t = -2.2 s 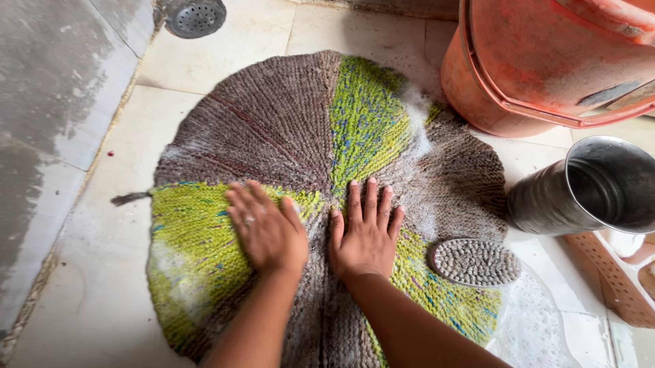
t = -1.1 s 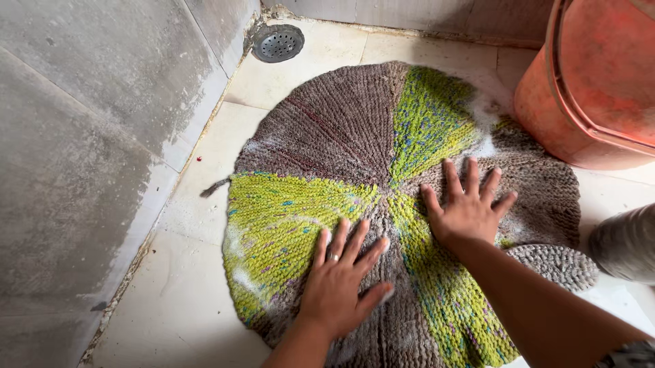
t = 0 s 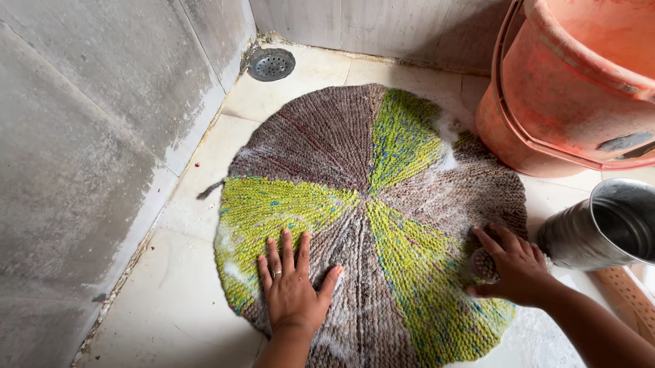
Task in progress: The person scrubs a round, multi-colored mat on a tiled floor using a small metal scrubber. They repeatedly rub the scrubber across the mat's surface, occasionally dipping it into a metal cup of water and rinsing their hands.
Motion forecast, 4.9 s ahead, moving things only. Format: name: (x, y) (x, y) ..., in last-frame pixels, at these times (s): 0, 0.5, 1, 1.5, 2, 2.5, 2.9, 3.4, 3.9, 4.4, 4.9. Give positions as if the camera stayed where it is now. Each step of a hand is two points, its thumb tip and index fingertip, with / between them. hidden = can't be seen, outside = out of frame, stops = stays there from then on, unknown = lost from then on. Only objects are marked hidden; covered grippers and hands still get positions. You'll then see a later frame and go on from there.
oval white scrub brush: (501, 268) (501, 280) (421, 255) (446, 224) (352, 209) (382, 158) (408, 131) (375, 175) (357, 223) (387, 178) (313, 222)
left hand: (338, 265)/(303, 228) (335, 259)/(303, 230) (352, 249)/(329, 225) (314, 306)/(295, 304) (337, 241)/(317, 210) (335, 255)/(311, 223) (338, 251)/(310, 220) (337, 242)/(308, 213) (312, 242)/(314, 188) (292, 238)/(297, 185) (296, 234)/(283, 200)
right hand: (469, 288)/(476, 222) (477, 287)/(490, 243) (384, 259)/(400, 222) (431, 223)/(454, 217) (338, 240)/(327, 214) (365, 172)/(365, 159) (390, 145)/(387, 125) (360, 200)/(349, 176) (351, 235)/(357, 219) (374, 152)/(367, 167) (313, 244)/(293, 226)

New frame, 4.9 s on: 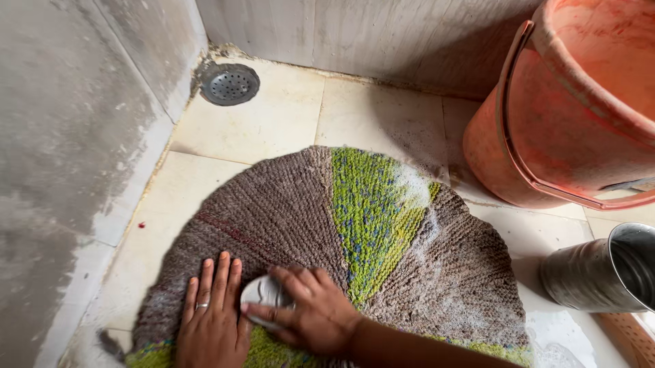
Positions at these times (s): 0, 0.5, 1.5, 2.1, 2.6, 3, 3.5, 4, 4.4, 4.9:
round green and brown knitted mat: (343, 271) (343, 271) (343, 271) (343, 271) (343, 271) (343, 271) (343, 271) (335, 265) (309, 301) (274, 260)
oval white scrub brush: (272, 302) (246, 269) (314, 161) (267, 158) (185, 262) (303, 163) (305, 239) (278, 229) (315, 256) (323, 243)
left hand: (250, 300)/(233, 258) (212, 289)/(197, 248) (216, 290)/(190, 256) (216, 287)/(172, 251) (202, 299)/(162, 254) (209, 293)/(182, 259) (245, 258)/(239, 225) (228, 271)/(226, 259) (195, 308)/(181, 321) (285, 240)/(279, 209)
right hand: (272, 320)/(246, 299) (243, 291)/(229, 267) (298, 177)/(300, 157) (256, 177)/(253, 156) (190, 287)/(176, 272) (286, 179)/(294, 162) (303, 264)/(293, 239) (267, 246)/(275, 221) (303, 279)/(305, 253) (309, 268)/(319, 237)

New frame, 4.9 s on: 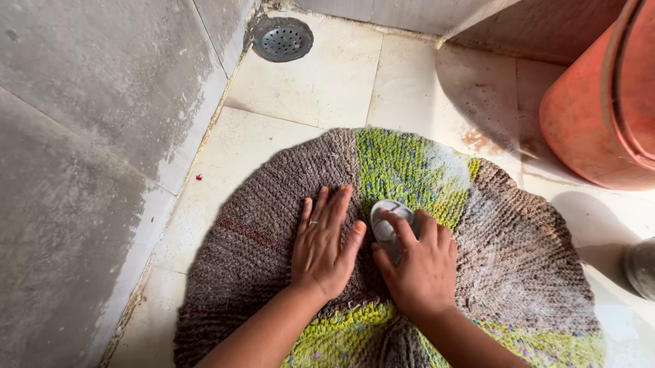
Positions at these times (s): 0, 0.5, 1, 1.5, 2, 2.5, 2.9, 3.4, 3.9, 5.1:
oval white scrub brush: (394, 225) (474, 178) (437, 166) (327, 206) (448, 142) (336, 140) (336, 135) (467, 130) (424, 210) (402, 277)
left hand: (361, 223)/(348, 186) (351, 237)/(326, 195) (319, 237)/(288, 193) (284, 229)/(258, 196) (300, 233)/(281, 196) (295, 229)/(256, 194) (297, 230)/(257, 194) (297, 230)/(264, 189) (319, 177)/(294, 146) (378, 267)/(363, 211)
right hand: (379, 252)/(390, 218) (463, 188)/(479, 181) (423, 185)/(426, 159) (318, 210)/(315, 193) (430, 152)/(451, 140) (324, 161)/(319, 134) (326, 143)/(336, 131) (443, 136)/(451, 119) (412, 237)/(407, 211) (391, 287)/(385, 250)

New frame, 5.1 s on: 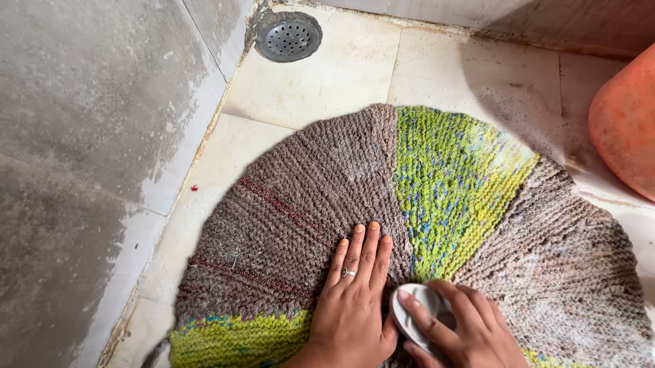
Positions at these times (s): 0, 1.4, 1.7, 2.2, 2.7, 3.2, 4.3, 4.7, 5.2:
round green and brown knitted mat: (409, 261) (371, 292) (376, 252) (376, 252) (376, 252) (376, 252) (372, 265) (373, 281) (385, 228)
oval white scrub brush: (425, 317) (467, 271) (450, 262) (516, 140) (481, 197) (440, 296) (494, 163) outside (528, 209)
left hand: (396, 302)/(378, 235) (313, 260)/(300, 216) (408, 248)/(382, 199) (401, 254)/(398, 214) (401, 262)/(394, 211) (394, 254)/(392, 210) (399, 322)/(391, 244) (370, 345)/(384, 265) (350, 304)/(347, 223)
right hand: (411, 327)/(405, 282) (452, 305)/(449, 249) (429, 289)/(434, 236) (488, 154)/(499, 125) (462, 223)/(458, 193) (428, 319)/(420, 279) (472, 178)/(475, 149) outside/(508, 353) (505, 238)/(505, 199)

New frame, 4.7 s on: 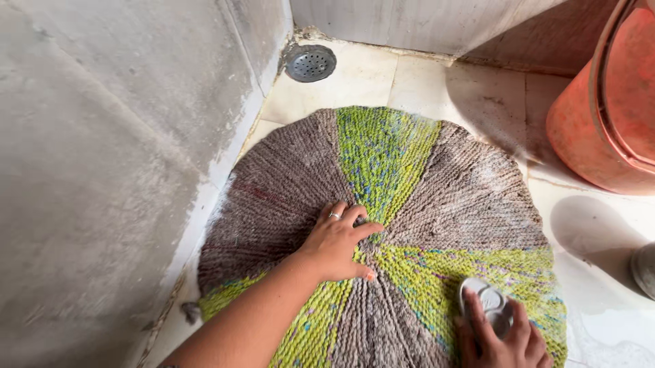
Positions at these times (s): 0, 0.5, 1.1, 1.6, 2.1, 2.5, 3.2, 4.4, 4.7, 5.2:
round green and brown knitted mat: (375, 243) (384, 208) (378, 192) (378, 263) (381, 242) stops
oval white scrub brush: (487, 307) (490, 192) (457, 161) (464, 232) (432, 197) (371, 249) (363, 251) (380, 145) (348, 190) (308, 196)
left hand: (370, 283)/(382, 228) (357, 256)/(356, 200) (352, 244)/(345, 203) (363, 310)/(347, 297) (354, 231)/(343, 201) (334, 223)/(323, 197) (328, 226)/(323, 200) (327, 224)/(313, 193) (323, 226)/(305, 195) (323, 223)/(290, 193)
right hand: (458, 317)/(471, 290) (474, 214)/(474, 186) (441, 180)/(443, 152) (452, 256)/(446, 218) (422, 219)/(419, 198) (377, 258)/(366, 233) (362, 277)/(348, 250) (374, 157)/(379, 142) (349, 212)/(332, 192) (321, 208)/(314, 194)

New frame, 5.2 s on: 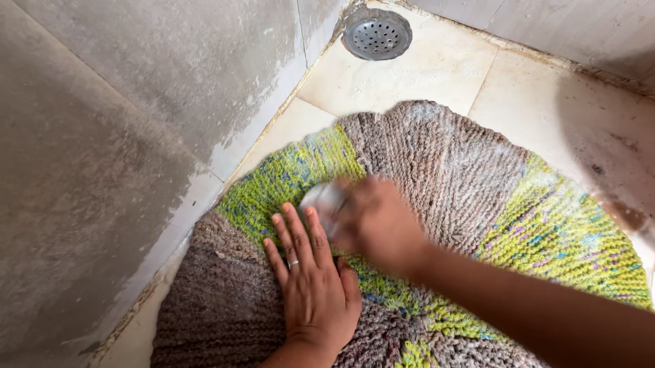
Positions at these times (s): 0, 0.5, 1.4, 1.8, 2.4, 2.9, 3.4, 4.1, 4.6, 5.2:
round green and brown knitted mat: (404, 266) (404, 266) (404, 266) (404, 266) (404, 266) (404, 266) (404, 266) (421, 250) (422, 273) (413, 302)
oval white scrub brush: (327, 210) (473, 109) (387, 288) (594, 211) (563, 249) (394, 333) (605, 341) (550, 189) (478, 163) (444, 227)
left hand: (340, 259)/(303, 208) (339, 254)/(310, 208) (351, 262)/(347, 218) (351, 261)/(349, 218) (353, 259)/(352, 221) (364, 259)/(352, 218) (387, 275)/(374, 235) (344, 253)/(342, 231) (347, 355)/(337, 328) (361, 249)/(351, 206)
right hand: (341, 230)/(337, 209) (448, 116)/(460, 97) (402, 305)/(395, 271) (554, 228)/(564, 197) (533, 268)/(537, 240) (385, 361)/(383, 317) (554, 339)/(589, 317) (518, 203)/(534, 175) (460, 188)/(464, 153) (420, 256)/(429, 213)

